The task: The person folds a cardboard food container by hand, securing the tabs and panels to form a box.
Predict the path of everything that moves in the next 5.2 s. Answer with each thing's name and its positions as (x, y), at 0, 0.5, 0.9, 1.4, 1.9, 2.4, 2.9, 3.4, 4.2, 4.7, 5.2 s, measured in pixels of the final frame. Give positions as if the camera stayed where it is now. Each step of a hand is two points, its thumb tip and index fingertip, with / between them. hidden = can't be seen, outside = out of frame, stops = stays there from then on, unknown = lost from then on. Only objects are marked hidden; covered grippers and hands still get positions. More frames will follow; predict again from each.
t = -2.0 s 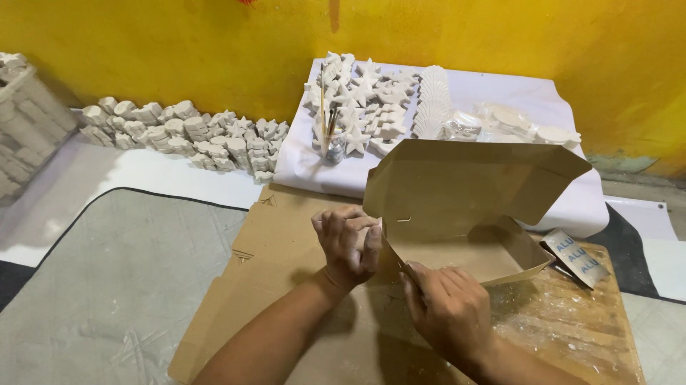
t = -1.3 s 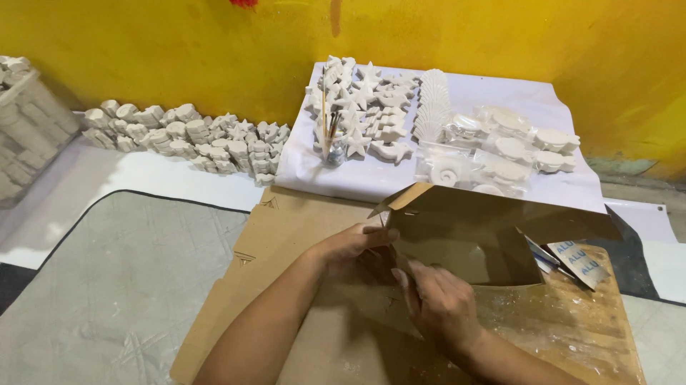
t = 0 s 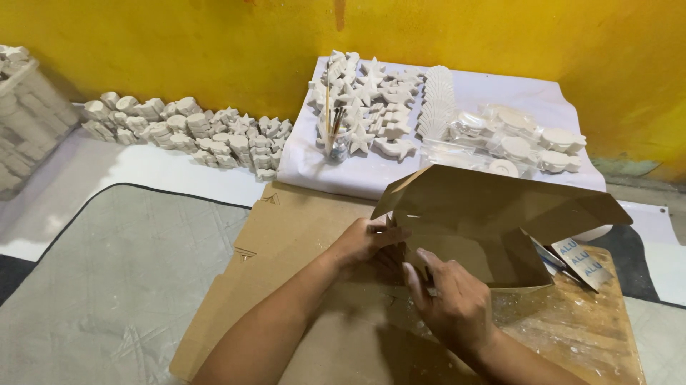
brown cardboard food box: (482, 230) (482, 229) (488, 226) (485, 218) (485, 222) (508, 215) (547, 215) (545, 217) (539, 222) (535, 224) (537, 231)
left hand: (410, 234)/(396, 243) (409, 228)/(398, 244) (404, 219)/(397, 228) (398, 246)/(402, 217) (410, 299)/(393, 233) (483, 303)/(460, 225) (563, 314)/(558, 234) (561, 319)/(562, 235) (560, 326)/(558, 248) (559, 332)/(554, 251) (548, 338)/(560, 264)
right hand: (407, 268)/(421, 252) (411, 268)/(422, 243) (425, 259)/(434, 236) (447, 275)/(448, 255) (505, 302)/(515, 270) (537, 262)/(542, 228) (582, 248)/(582, 261) (586, 245)/(578, 261) (578, 255)/(576, 263) (573, 256)/(573, 276) (578, 278)/(577, 295)

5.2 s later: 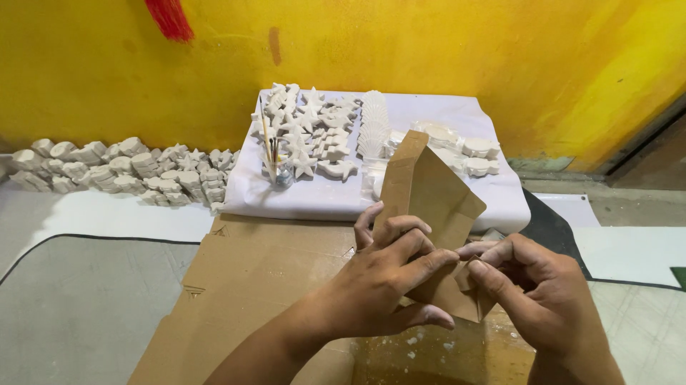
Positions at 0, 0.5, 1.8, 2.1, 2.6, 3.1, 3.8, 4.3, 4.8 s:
brown cardboard food box: (439, 231) (436, 228) (432, 229) (430, 233) (431, 229) (434, 227) (436, 233) (437, 240) (438, 291)
left hand: (453, 325)/(454, 257) (455, 317)/(448, 253) (422, 277)/(424, 258) (412, 275)/(423, 268) (429, 279)/(442, 264) (439, 285)/(453, 243) (449, 299)/(458, 249) (428, 291)/(430, 253) (426, 275)/(417, 275)
right hand: (478, 268)/(480, 283) (476, 261)/(477, 272) (495, 259)/(497, 265) (494, 268)/(497, 269) (477, 263)/(480, 258) (476, 258)/(472, 251) (475, 261)/(465, 252) (485, 263)/(480, 249) (481, 263)/(468, 254)

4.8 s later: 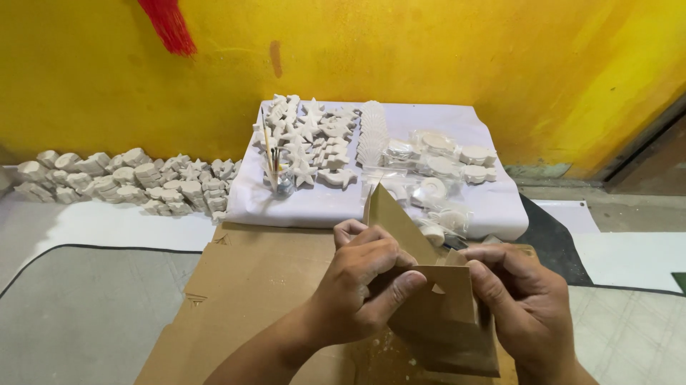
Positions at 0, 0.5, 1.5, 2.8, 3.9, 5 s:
brown cardboard food box: (434, 294) (438, 299) (439, 294) (427, 303) (412, 299) (417, 302)
left hand: (421, 277)/(413, 278) (432, 285)/(423, 302) (439, 296)/(431, 313) (431, 284)/(408, 309) (389, 269)/(392, 254) (400, 327)/(378, 314)
right hand: (477, 267)/(464, 258) (479, 276)/(473, 262) (473, 287)/(481, 262) (448, 304)/(438, 280) (490, 292)/(487, 282) (485, 259)/(469, 252)

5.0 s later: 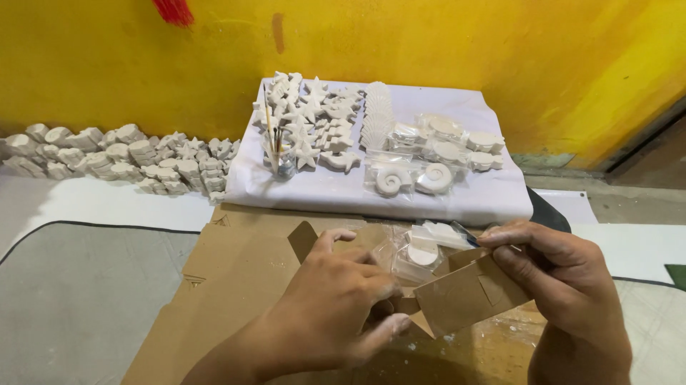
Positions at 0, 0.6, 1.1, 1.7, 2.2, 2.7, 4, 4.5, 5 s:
brown cardboard food box: (429, 297) (431, 276) (423, 281) (424, 282) (421, 290) (423, 284) (424, 277) (425, 275) (430, 276)
left hand: (412, 324)/(387, 308) (410, 284)/(410, 268) (417, 269)/(408, 279) (419, 267)/(405, 283) (399, 311)/(428, 271) (419, 312)/(417, 264) (410, 307)/(411, 248) (409, 301)/(411, 256) (410, 297)/(423, 254)
right hand: (502, 255)/(485, 246) (455, 303)/(456, 272) (438, 316)/(438, 285) (432, 320)/(437, 281) (420, 327)/(449, 283) (421, 326)/(452, 282) (428, 326)/(452, 278) (432, 329)/(455, 281) (440, 332)/(460, 274)

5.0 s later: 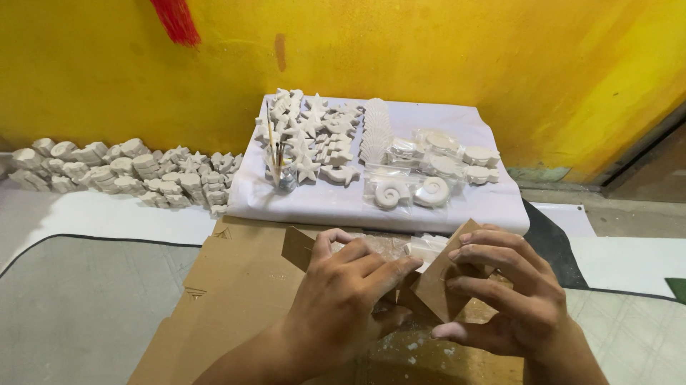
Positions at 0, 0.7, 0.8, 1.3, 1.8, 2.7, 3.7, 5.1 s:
brown cardboard food box: (423, 284) (428, 274) (428, 274) (428, 277) (424, 291) (425, 311) (426, 304) (424, 300)
left hand: (404, 306)/(416, 263) (413, 295)/(418, 282) (410, 294)/(419, 280) (409, 299)/(418, 280) (394, 290)/(402, 263) (395, 358)/(373, 343) (401, 318)/(399, 320) (401, 315)/(398, 332)
right hand: (433, 339)/(452, 282) (432, 323)/(474, 220) (431, 326)/(473, 205) (425, 318)/(439, 229) (427, 326)/(451, 238) (426, 356)/(436, 259) (434, 354)/(453, 279) (448, 356)/(448, 313)

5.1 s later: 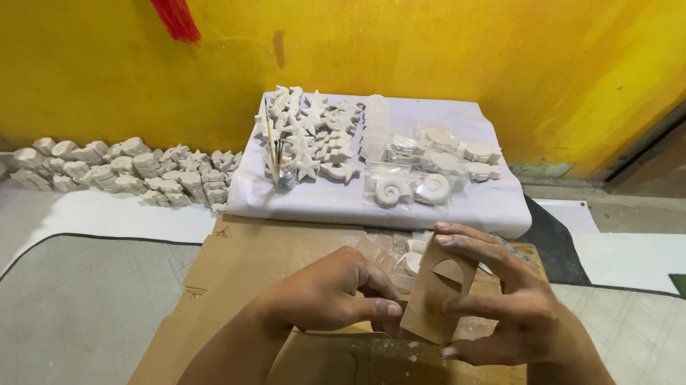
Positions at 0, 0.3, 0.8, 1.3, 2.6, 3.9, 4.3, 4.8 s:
brown cardboard food box: (423, 299) (423, 304) (418, 309) (416, 313) (419, 301) (387, 301) (390, 246) (420, 184)
left hand: (400, 315)/(397, 331) (401, 320)/(396, 335) (400, 323)/(402, 334) (400, 325)/(394, 337) (448, 342)/(402, 287) (390, 353)/(382, 289) (363, 319)/(361, 261) (327, 199)/(354, 200)
right hand: (447, 356)/(448, 313) (446, 366)/(439, 327) (440, 376)/(447, 333) (435, 367)/(424, 315) (443, 367)/(468, 248) (450, 374)/(436, 256) (445, 320)/(451, 272) (434, 250)/(442, 228)

